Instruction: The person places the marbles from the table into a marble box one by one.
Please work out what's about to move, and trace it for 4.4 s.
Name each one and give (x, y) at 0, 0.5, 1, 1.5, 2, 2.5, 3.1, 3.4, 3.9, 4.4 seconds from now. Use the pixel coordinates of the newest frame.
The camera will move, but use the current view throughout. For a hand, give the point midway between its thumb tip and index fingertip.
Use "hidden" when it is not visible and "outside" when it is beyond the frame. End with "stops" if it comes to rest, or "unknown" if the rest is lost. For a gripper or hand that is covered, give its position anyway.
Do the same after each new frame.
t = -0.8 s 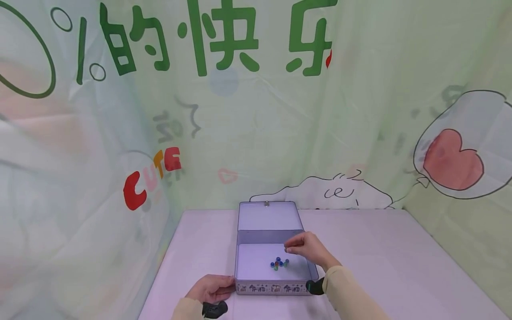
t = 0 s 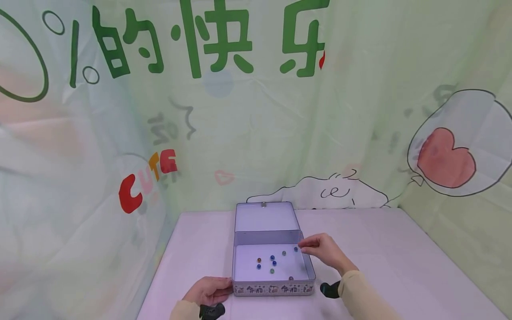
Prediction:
pale green glass marble: (346, 291) (346, 291) (346, 291) (347, 290) (347, 289) (352, 274) (302, 241) (281, 243) (276, 250) (261, 272)
right hand: (312, 248) (365, 262) (361, 279) (356, 286) (357, 286) (362, 272) (317, 239) (299, 241) (296, 248) (299, 250)

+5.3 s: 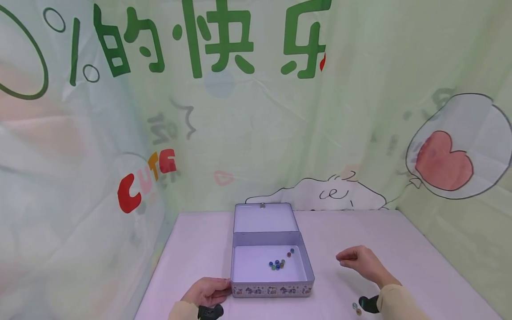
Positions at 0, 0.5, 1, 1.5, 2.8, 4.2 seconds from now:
teal glass marble: (354, 306) (354, 306) (354, 304) (353, 303) (281, 251) hidden
right hand: (349, 260) (365, 289) (364, 303) (364, 304) (294, 250) (322, 247)

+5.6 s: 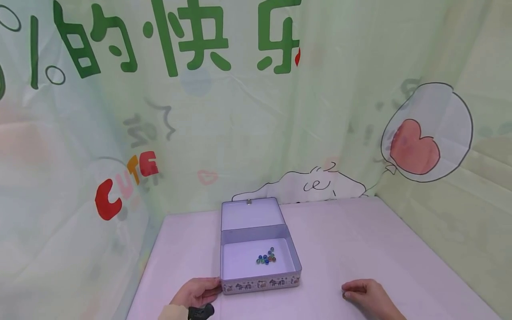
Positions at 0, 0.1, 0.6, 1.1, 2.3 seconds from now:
orange-brown glass marble: (344, 294) (344, 294) (344, 293) (346, 267) (265, 247)
right hand: (353, 291) (353, 291) (353, 289) (356, 264) (277, 244)

